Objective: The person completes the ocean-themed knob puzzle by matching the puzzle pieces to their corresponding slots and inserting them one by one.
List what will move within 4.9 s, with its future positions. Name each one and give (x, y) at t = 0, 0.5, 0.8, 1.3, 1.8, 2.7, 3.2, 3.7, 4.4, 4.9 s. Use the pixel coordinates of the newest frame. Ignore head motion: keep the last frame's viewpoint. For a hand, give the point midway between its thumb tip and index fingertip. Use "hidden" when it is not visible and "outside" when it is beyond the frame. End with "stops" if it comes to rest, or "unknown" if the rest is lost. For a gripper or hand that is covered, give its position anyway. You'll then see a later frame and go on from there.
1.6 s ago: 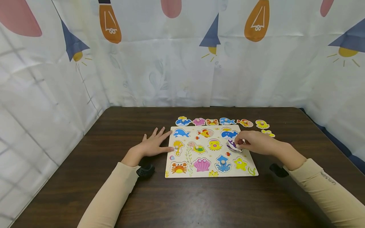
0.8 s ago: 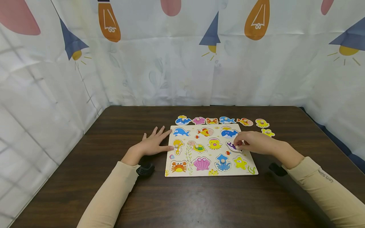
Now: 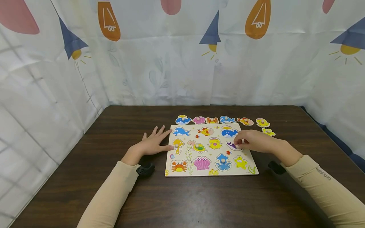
yellow starfish puzzle piece: (269, 132) (269, 132) (269, 132) (269, 132) (269, 132) (268, 132) (268, 132) (268, 131) (261, 132) (250, 140)
right hand: (233, 149) (232, 149) (232, 149) (240, 138) (254, 124) (266, 131) (266, 133) (266, 132) (259, 135) (247, 143)

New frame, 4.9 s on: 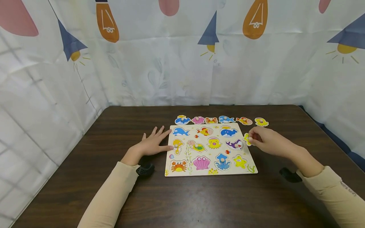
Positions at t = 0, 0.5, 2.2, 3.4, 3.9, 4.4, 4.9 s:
yellow starfish puzzle piece: (249, 139) (242, 148) (240, 162) stops
right hand: (246, 143) (240, 152) (236, 164) (235, 165) (240, 149) (252, 121) (254, 111)

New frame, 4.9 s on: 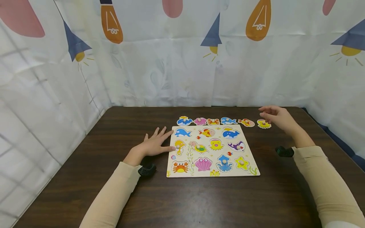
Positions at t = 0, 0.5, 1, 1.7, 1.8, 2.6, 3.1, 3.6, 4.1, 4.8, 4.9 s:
yellow octopus puzzle piece: (264, 124) (264, 124) (263, 123) (264, 123) (264, 124) (263, 121) (250, 124) (239, 129) (228, 133) (218, 140) (217, 140)
right hand: (257, 112) (261, 120) (261, 123) (261, 124) (262, 124) (260, 120) (247, 124) (235, 130) (224, 134) (213, 141) (213, 141)

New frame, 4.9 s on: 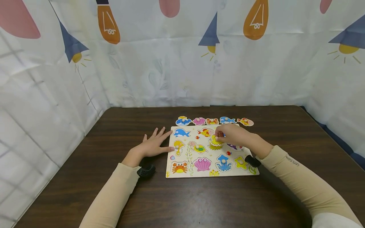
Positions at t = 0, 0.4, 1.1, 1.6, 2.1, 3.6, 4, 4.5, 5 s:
right hand: (212, 141) (210, 144) (210, 146) (210, 146) (210, 146) (236, 113) (242, 115) (243, 119) (242, 121)

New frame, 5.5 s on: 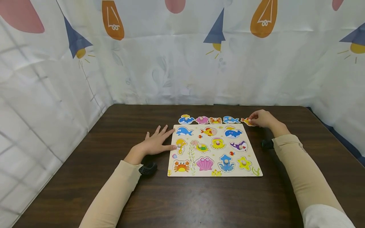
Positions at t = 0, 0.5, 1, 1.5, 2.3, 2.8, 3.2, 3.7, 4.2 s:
orange fish puzzle piece: (249, 122) (250, 121) (248, 119) (240, 118) (219, 121) (211, 128) (209, 132) stops
right hand: (246, 121) (248, 120) (244, 118) (234, 119) (214, 121) (206, 128) (204, 131) stops

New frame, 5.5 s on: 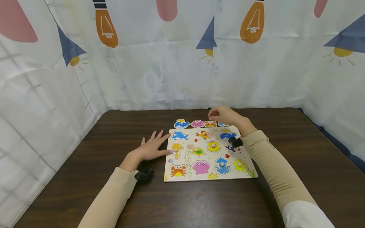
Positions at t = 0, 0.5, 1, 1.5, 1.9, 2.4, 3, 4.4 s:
light blue dolphin puzzle piece: (225, 125) (225, 125) (225, 125) (224, 122) (225, 122) (224, 123) (224, 122) (211, 120)
right hand: (205, 119) (217, 114) (220, 120) (221, 121) (220, 122) (220, 122) (220, 121) (206, 121)

